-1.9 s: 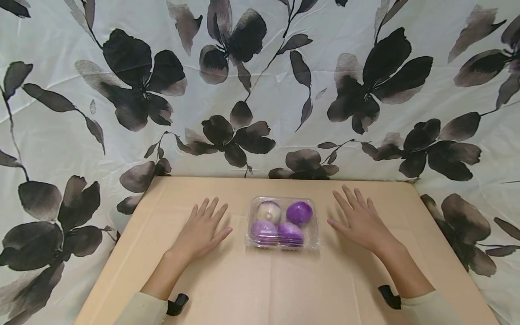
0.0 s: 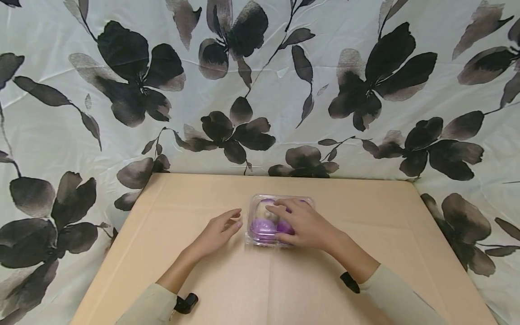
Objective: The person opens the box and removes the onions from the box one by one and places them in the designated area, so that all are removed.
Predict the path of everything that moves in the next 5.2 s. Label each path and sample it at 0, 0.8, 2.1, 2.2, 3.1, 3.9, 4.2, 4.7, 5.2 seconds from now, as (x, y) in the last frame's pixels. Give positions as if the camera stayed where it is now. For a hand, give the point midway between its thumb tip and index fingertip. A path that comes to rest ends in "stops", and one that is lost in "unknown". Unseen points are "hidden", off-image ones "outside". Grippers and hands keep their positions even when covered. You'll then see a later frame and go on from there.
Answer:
left hand: (239, 217) (245, 221) (243, 235) (243, 235) (243, 242) (242, 238) stops
right hand: (268, 224) (262, 230) (250, 244) (250, 244) (249, 244) (248, 237) (249, 236) (248, 232) (249, 225)

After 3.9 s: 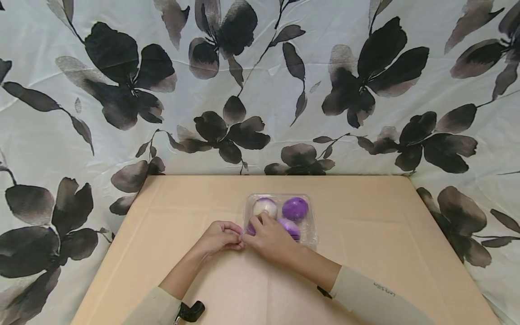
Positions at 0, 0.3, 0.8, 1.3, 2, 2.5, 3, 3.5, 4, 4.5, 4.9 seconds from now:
right hand: (246, 237) (247, 236) (246, 233) (246, 226) (255, 208) (277, 194) (297, 174) (311, 158) (311, 167) (306, 179) (305, 184)

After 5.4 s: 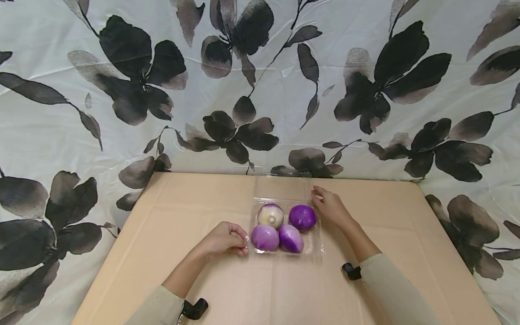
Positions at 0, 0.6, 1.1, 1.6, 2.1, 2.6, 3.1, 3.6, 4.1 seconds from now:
right hand: (313, 191) (313, 198) (308, 206) (297, 216) (293, 222) (284, 232) (282, 240) (277, 237) (276, 237)

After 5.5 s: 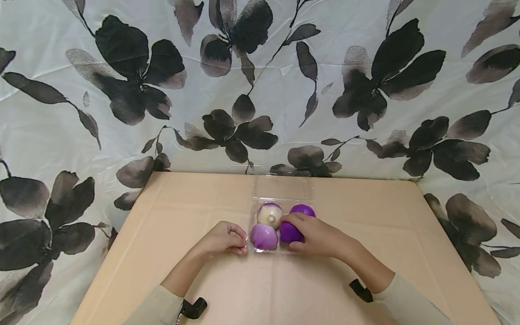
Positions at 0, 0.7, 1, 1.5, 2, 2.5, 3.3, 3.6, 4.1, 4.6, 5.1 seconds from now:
peeled purple onion: (292, 231) (315, 201) (326, 191) (345, 181) (351, 178) (347, 180) (340, 179) stops
right hand: (283, 236) (309, 206) (322, 194) (342, 182) (350, 176) (348, 176) (342, 174) (340, 176) stops

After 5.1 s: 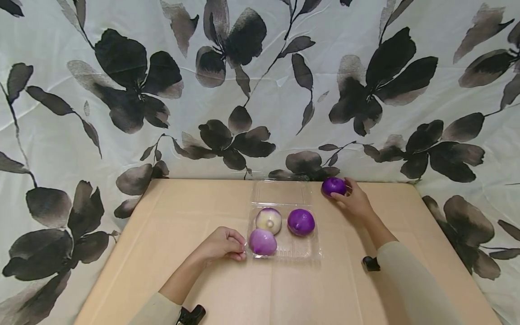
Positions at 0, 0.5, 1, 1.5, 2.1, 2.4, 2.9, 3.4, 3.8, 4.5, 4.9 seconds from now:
peeled purple onion: (301, 222) (301, 222) (301, 222) (301, 222) (301, 222) (298, 225) (295, 231) (296, 230) (299, 222) (304, 215) (321, 204)
right hand: (338, 186) (343, 187) (328, 198) (311, 213) (296, 222) (293, 227) (290, 235) (290, 233) (294, 225) (299, 219) (317, 207)

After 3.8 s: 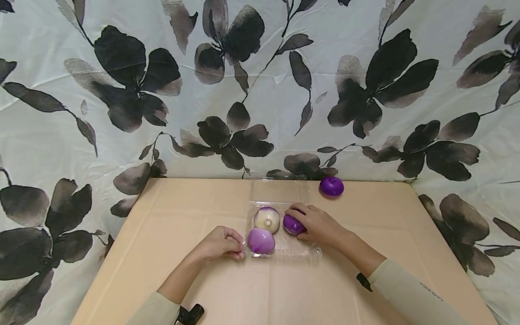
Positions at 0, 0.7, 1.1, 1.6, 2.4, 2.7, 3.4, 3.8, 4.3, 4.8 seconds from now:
peeled purple onion: (296, 223) (301, 217) (318, 205) (342, 191) (369, 183) (372, 182) (370, 185) (364, 189) stops
right hand: (290, 227) (296, 220) (313, 208) (338, 192) (369, 179) (373, 179) (372, 183) (368, 185) stops

